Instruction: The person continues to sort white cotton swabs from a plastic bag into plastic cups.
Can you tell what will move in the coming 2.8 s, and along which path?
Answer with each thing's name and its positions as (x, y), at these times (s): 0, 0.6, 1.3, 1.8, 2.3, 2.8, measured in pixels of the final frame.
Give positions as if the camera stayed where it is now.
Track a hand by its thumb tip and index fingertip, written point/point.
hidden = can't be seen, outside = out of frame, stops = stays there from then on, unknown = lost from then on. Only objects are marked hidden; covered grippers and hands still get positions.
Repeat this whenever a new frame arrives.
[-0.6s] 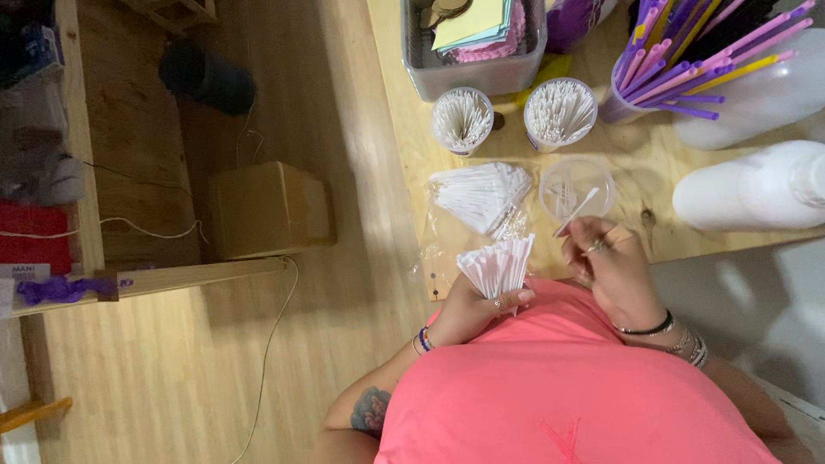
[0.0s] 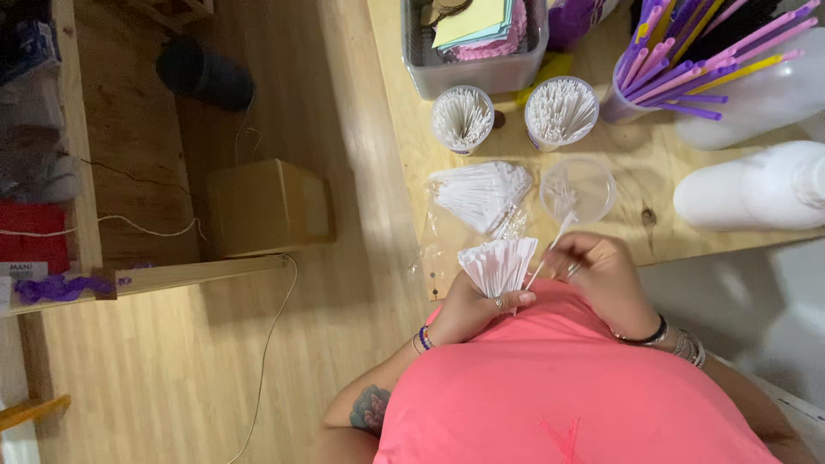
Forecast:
single white cotton swab: (550, 250) (534, 259) (563, 229) (538, 259) (553, 235) (569, 210)
right hand: (544, 255)/(548, 262) (527, 277)/(532, 285) (564, 229)/(556, 239) (529, 268)/(534, 277) (525, 277)/(528, 276) (561, 227)/(560, 243)

